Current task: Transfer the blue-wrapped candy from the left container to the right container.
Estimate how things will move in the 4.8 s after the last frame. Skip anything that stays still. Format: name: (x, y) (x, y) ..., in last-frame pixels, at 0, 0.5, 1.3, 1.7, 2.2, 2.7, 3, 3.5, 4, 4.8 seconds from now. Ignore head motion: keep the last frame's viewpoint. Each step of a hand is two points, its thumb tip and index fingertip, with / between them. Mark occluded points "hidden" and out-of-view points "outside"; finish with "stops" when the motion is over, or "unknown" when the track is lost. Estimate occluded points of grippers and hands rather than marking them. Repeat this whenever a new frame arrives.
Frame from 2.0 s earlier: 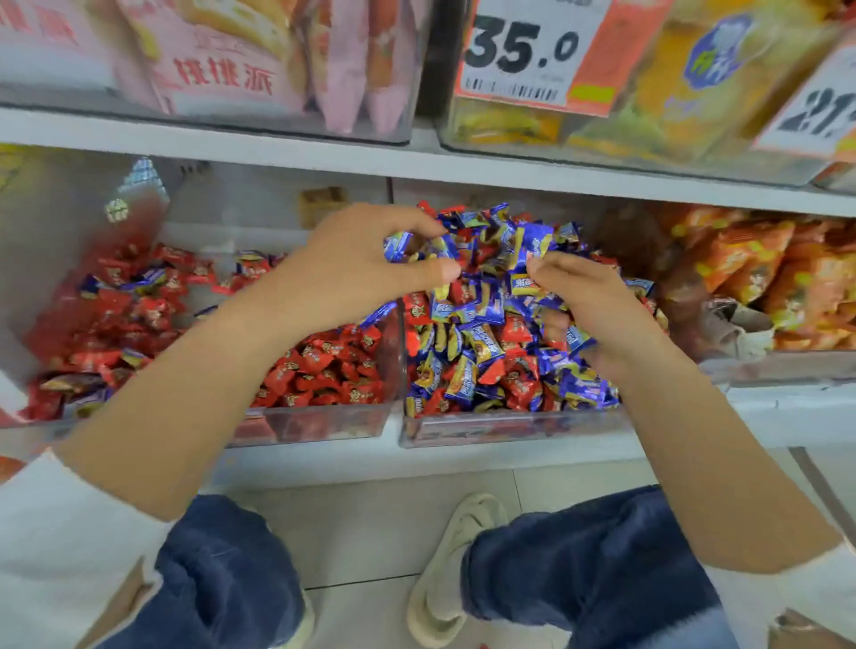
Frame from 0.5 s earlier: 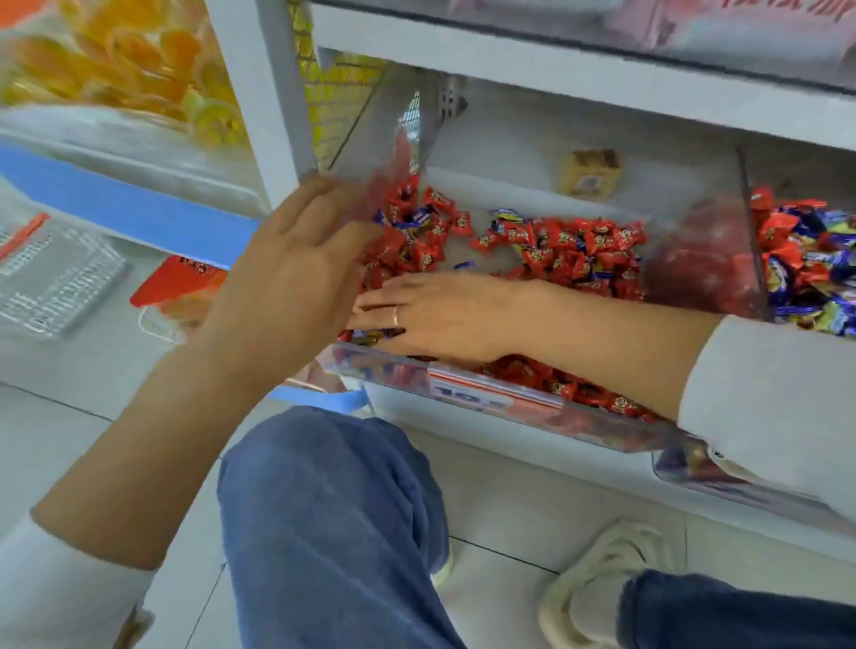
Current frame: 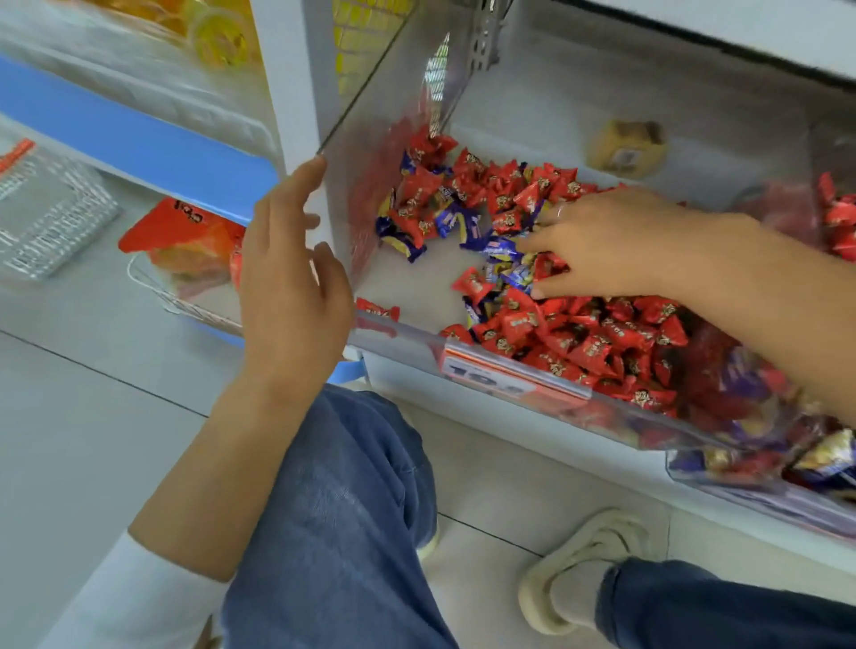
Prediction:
handful of blue-wrapped candies: hidden hidden (495, 258) (476, 257) (480, 253) (462, 250) (468, 249) (454, 253) (456, 251) (448, 237)
handful of blue-wrapped candies: hidden hidden (531, 270) (517, 261) (532, 242) (549, 221) (569, 213) (541, 221) (495, 273) (488, 276)
left hand: (314, 253)/(313, 163) (462, 225)/(474, 218) (481, 294)/(517, 237) (454, 284)/(483, 240) (456, 266)/(485, 243) (452, 208)/(494, 211) (443, 245)/(487, 222) (446, 295)/(467, 227) (453, 275)/(472, 241) (455, 250)/(443, 241)

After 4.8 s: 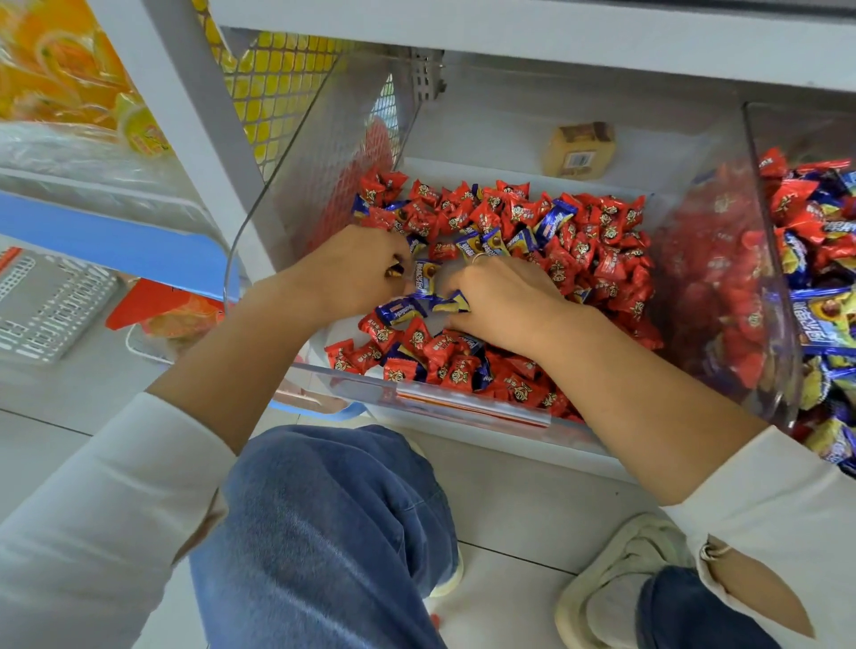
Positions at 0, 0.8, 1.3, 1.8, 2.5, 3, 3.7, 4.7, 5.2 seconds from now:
handful of blue-wrapped candies: (405, 270) (421, 238) (420, 251) (418, 264) (436, 247) (444, 253) (451, 215) outside hidden
handful of blue-wrapped candies: (452, 302) (525, 240) (481, 264) (544, 221) (510, 259) (505, 265) (497, 236) outside hidden
left hand: (414, 283)/(403, 275) (445, 249)/(401, 239) (423, 260)/(422, 228) (429, 294)/(401, 249) (437, 241)/(422, 226) (453, 266)/(417, 266) (476, 234)/(445, 222) outside (493, 285)/(497, 270)
right hand: (434, 314)/(440, 281) (513, 246)/(530, 224) (475, 274)/(466, 227) (516, 225)/(536, 219) (509, 266)/(505, 245) (520, 273)/(514, 256) (486, 241)/(485, 218) outside (755, 320)/(724, 291)

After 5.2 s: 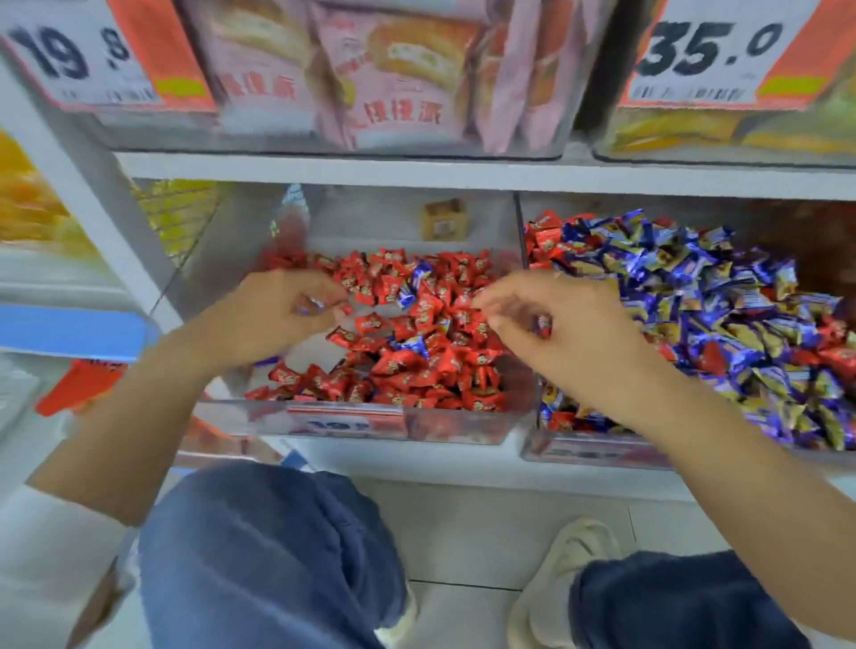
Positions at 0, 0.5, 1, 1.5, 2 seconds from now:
handful of blue-wrapped candies: hidden hidden (313, 327) (317, 339) (323, 353)
left hand: (350, 322)/(354, 311) (341, 402)/(350, 359) (309, 333)/(318, 313) (404, 405)/(403, 412) (306, 352)/(337, 343)
right hand: (492, 318)/(469, 303) (410, 372)/(359, 356) (404, 308)/(401, 282) (389, 332)/(402, 312) (356, 403)/(337, 387)

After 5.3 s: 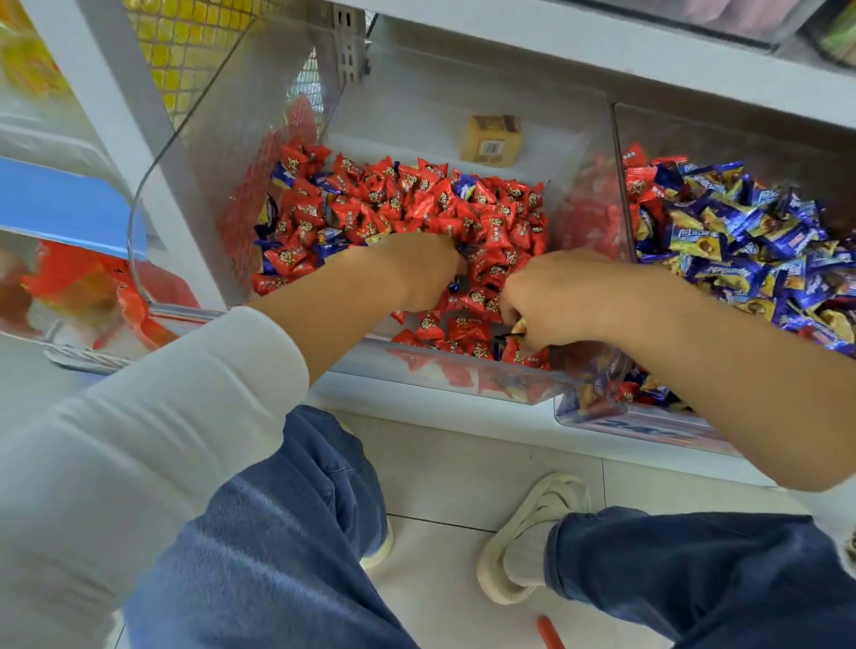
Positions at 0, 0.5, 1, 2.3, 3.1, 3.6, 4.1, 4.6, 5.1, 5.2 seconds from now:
handful of blue-wrapped candies: hidden (414, 283) (432, 275) (463, 181) hidden hidden hidden hidden hidden hidden
handful of blue-wrapped candies: (516, 329) (493, 331) (495, 335) (594, 220) hidden hidden hidden hidden hidden hidden
handful of blue-wrapped candies: hidden hidden hidden hidden hidden (333, 242) (344, 243) (353, 245) (331, 214) (332, 210)
handful of blue-wrapped candies: hidden hidden hidden hidden hidden hidden hidden (461, 245) (454, 284) (453, 292)
right hand: (523, 341)/(523, 328) (460, 295)/(468, 277) (504, 350)/(497, 327) (556, 215)/(561, 189) (839, 232)/(800, 223) (480, 266)/(480, 251) (428, 293)/(414, 273) (448, 248)/(470, 263) (436, 267)/(446, 263) (437, 299)/(446, 278)

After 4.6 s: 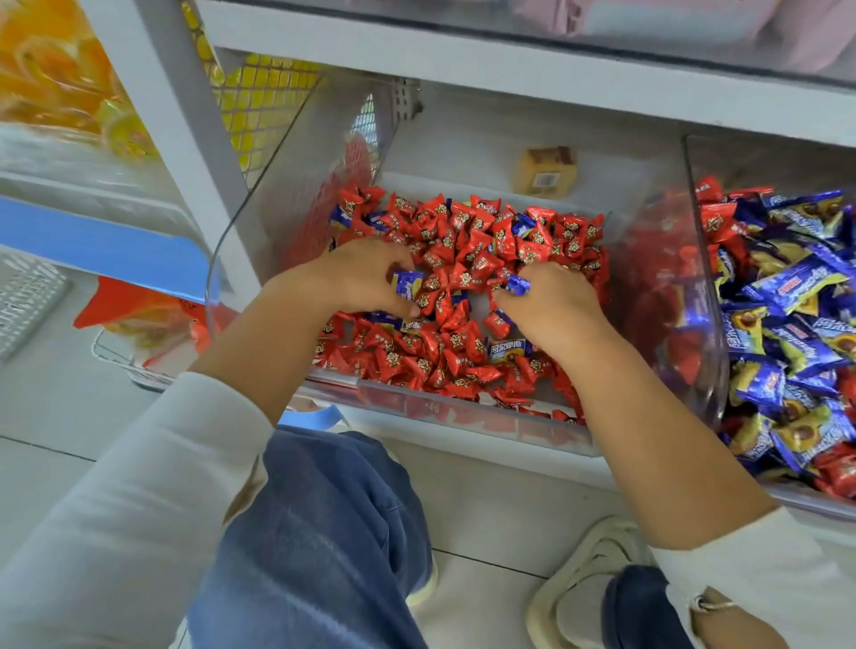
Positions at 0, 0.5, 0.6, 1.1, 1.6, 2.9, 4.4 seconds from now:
handful of blue-wrapped candies: (407, 284) (386, 256) (387, 251) hidden hidden (399, 254) (438, 312)
handful of blue-wrapped candies: (516, 285) (508, 324) (507, 332) (510, 351) hidden (553, 252) (509, 264)
left hand: (418, 311)/(414, 272) (405, 271)/(393, 261) (410, 264)/(398, 251) (418, 300)/(368, 304) (426, 330)/(384, 329) (403, 237)/(396, 230) (437, 306)/(448, 290)
right hand: (502, 287)/(526, 304) (490, 307)/(500, 303) (490, 340)/(499, 317) (511, 362)/(519, 342) (502, 332)/(518, 314) (544, 259)/(558, 251) (506, 281)/(507, 249)

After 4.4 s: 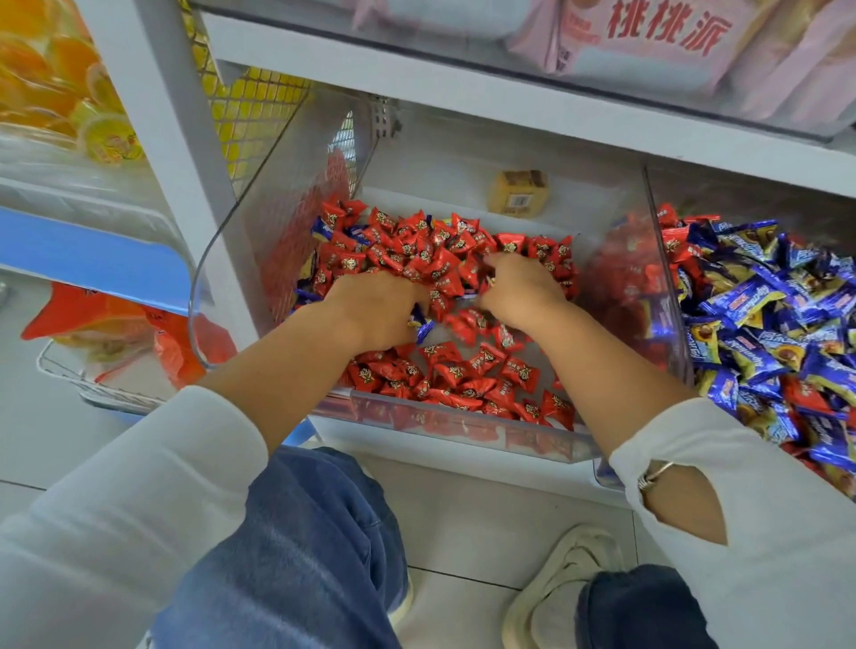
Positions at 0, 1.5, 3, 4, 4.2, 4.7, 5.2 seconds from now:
handful of blue-wrapped candies: (420, 324) (827, 295) hidden hidden hidden hidden hidden
handful of blue-wrapped candies: (487, 278) outside hidden hidden hidden hidden hidden
handful of blue-wrapped candies: hidden hidden hidden (425, 288) (430, 288) (423, 273) (416, 257)
handful of blue-wrapped candies: hidden hidden hidden hidden (493, 318) (509, 281) (491, 326)
left hand: (419, 319)/(429, 303) outside/(835, 287) (464, 292)/(495, 265) (410, 285)/(418, 272) (423, 312)/(447, 260) (418, 297)/(415, 276) (437, 260)/(422, 252)
right hand: (485, 295)/(484, 264) outside (484, 319)/(503, 269) (476, 321)/(489, 295) (491, 328)/(488, 304) (497, 292)/(493, 280) (482, 328)/(507, 334)

